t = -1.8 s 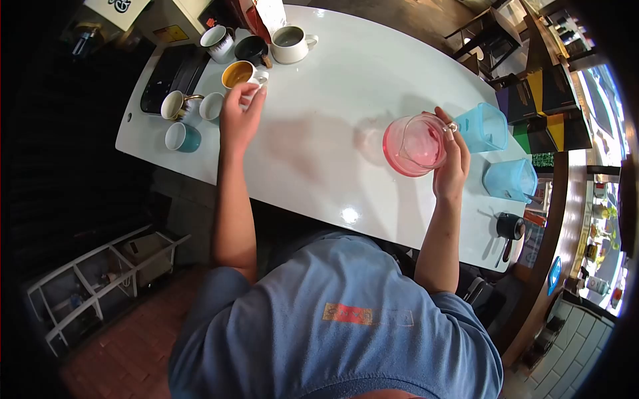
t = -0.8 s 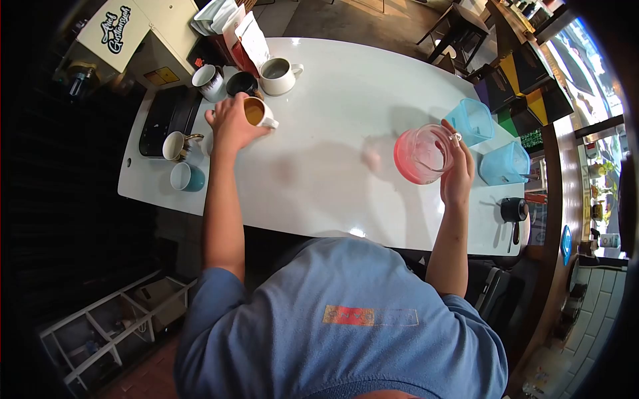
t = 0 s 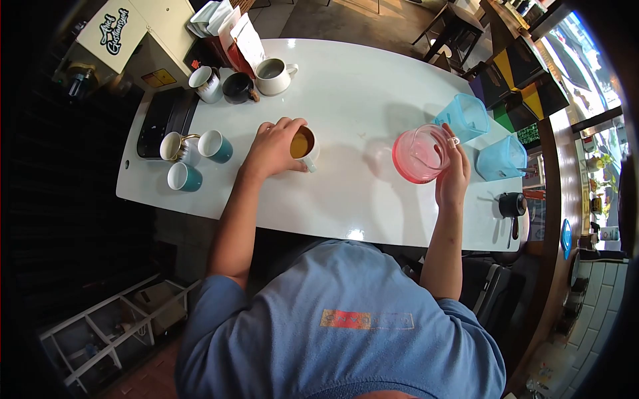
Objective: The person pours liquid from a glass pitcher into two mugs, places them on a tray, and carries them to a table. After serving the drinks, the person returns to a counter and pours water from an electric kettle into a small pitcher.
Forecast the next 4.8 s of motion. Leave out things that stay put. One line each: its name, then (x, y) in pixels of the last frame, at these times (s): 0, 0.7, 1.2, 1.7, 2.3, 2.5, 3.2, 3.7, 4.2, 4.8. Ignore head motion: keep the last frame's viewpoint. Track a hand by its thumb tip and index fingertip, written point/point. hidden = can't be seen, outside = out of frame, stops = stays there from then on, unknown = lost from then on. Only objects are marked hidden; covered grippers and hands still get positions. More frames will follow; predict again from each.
white mug with yellow interior: (302, 146) (305, 146) (301, 146) (301, 147) (301, 147) (300, 147) (289, 157) (275, 158) (295, 161) (324, 175)
clear glass pitcher: (422, 154) (407, 161) (400, 160) (400, 160) (400, 159) (402, 159) (403, 153) (407, 141) (421, 124) (385, 105)
left hand: (303, 166)/(304, 122) (304, 169)/(309, 124) (317, 182)/(286, 122) (309, 170)/(305, 164) (311, 158)/(323, 171) (307, 159)/(316, 175) (279, 167)/(285, 188) (272, 174)/(273, 190) (275, 172)/(275, 196) (293, 181)/(291, 207)
right hand: (452, 139)/(443, 126) (432, 149)/(423, 138) (426, 149)/(419, 138) (426, 150)/(420, 140) (432, 149)/(422, 136) (434, 149)/(417, 136) (428, 135)/(425, 124) (434, 122)/(424, 106) (448, 100)/(440, 82) (402, 75)/(390, 44)

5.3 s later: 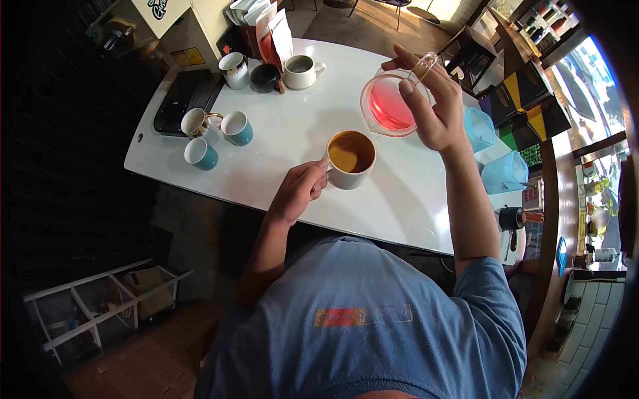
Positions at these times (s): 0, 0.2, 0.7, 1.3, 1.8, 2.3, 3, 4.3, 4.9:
white mug with yellow interior: (350, 159) (349, 155) (354, 156) (360, 160) (361, 159) (355, 156) (356, 153) (365, 161) (366, 160)
left hand: (322, 157)/(313, 180) (325, 155)/(315, 177) (334, 156)/(329, 175) (340, 160)/(337, 178) (342, 159)/(333, 177) (336, 156)/(334, 176) (337, 155)/(334, 173) (349, 161)/(340, 178) (350, 162)/(340, 180)
right hand: (404, 83)/(396, 62) (401, 85)/(392, 62) (396, 88)/(392, 52) (401, 92)/(396, 55) (399, 93)/(392, 53) (392, 93)/(384, 54) (392, 91)/(389, 54) (400, 98)/(398, 61) (406, 98)/(403, 60)

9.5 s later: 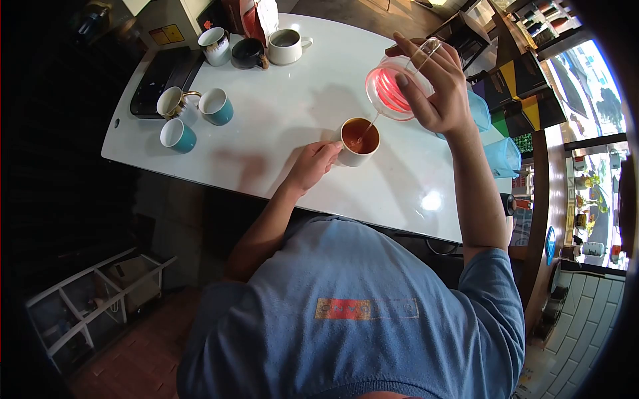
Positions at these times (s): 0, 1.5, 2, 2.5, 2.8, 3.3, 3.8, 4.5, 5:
white mug with yellow interior: (358, 141) (368, 110) (378, 98) stops
clear glass pitcher: hidden (457, 162) (466, 173) (466, 182) (469, 188) (466, 173) (469, 123) (424, 57) (417, 51)
white mug with gray interior: (285, 46) (285, 46) (285, 46) (285, 46) (286, 46) (305, 48) (313, 73) (363, 114) (365, 112)
left hand: (338, 141)/(330, 158) (353, 113)/(347, 129) (368, 96)/(362, 112) (339, 41)/(312, 43) (327, 33)/(317, 39) (307, 52)/(313, 62) (293, 83)/(291, 106) (333, 120)/(327, 144) (337, 117)/(329, 140)

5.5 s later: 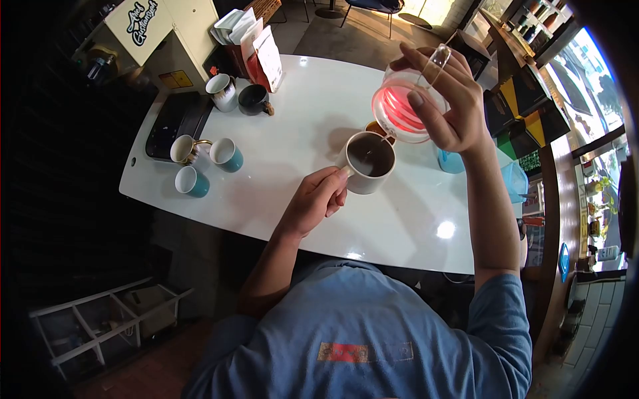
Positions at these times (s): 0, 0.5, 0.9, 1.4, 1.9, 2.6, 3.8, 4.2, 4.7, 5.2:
clear glass pitcher: (409, 103) (406, 110) (393, 118) (383, 120) (388, 119) (393, 124) (398, 131) (406, 132) (416, 136) (426, 140)
white mug with gray interior: (367, 162) (368, 168) (360, 170) (356, 175) (360, 176) (363, 176) (365, 181) (368, 182) (376, 184) (384, 184)
left hand: (342, 169)/(336, 191) (345, 174)/(338, 194) (337, 178)/(330, 197) (334, 181)/(329, 199) (338, 179)/(331, 198) (339, 180)/(331, 199) (343, 184)/(334, 203) (345, 185)/(342, 204) (354, 186)/(350, 205) (362, 186)/(358, 205)
right hand: (415, 94)/(408, 47) (414, 96)/(401, 45) (400, 104)/(385, 53) (388, 110)/(380, 55) (393, 109)/(386, 56) (399, 113)/(391, 58) (405, 120)/(399, 67) (410, 121)/(408, 71) (421, 126)/(418, 77) (430, 132)/(428, 87)

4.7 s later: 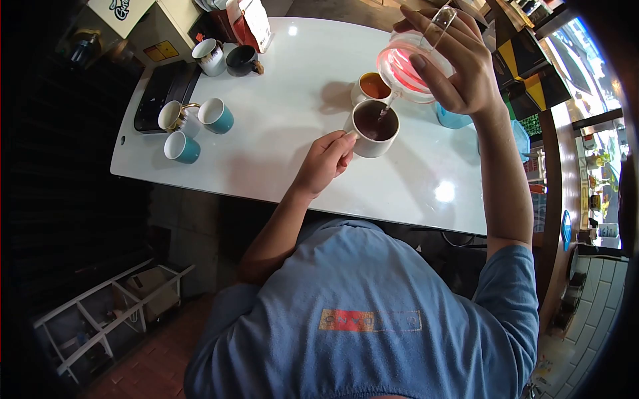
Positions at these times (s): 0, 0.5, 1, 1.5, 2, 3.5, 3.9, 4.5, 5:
clear glass pitcher: (414, 66) (425, 71) (429, 74) (433, 74) (438, 77) (399, 89) (412, 62) (398, 61) (392, 62)
white mug with gray interior: (373, 128) (382, 128) (387, 128) (392, 127) (393, 125) (380, 126) (359, 124) (323, 118) (326, 117)
left hand: (350, 132)/(347, 153) (358, 133)/(355, 153) (364, 132)/(359, 151) (370, 129)/(366, 148) (372, 128)/(369, 146) (357, 131)/(352, 152) (336, 133)/(335, 151) (303, 133)/(299, 153) (307, 128)/(303, 148)
right hand: (419, 54)/(412, 9) (428, 62)/(423, 20) (435, 63)/(430, 24) (439, 65)/(434, 26) (443, 67)/(440, 32) (402, 85)/(394, 39) (433, 39)/(419, 23) (402, 48)/(403, 26) (393, 50)/(391, 26)

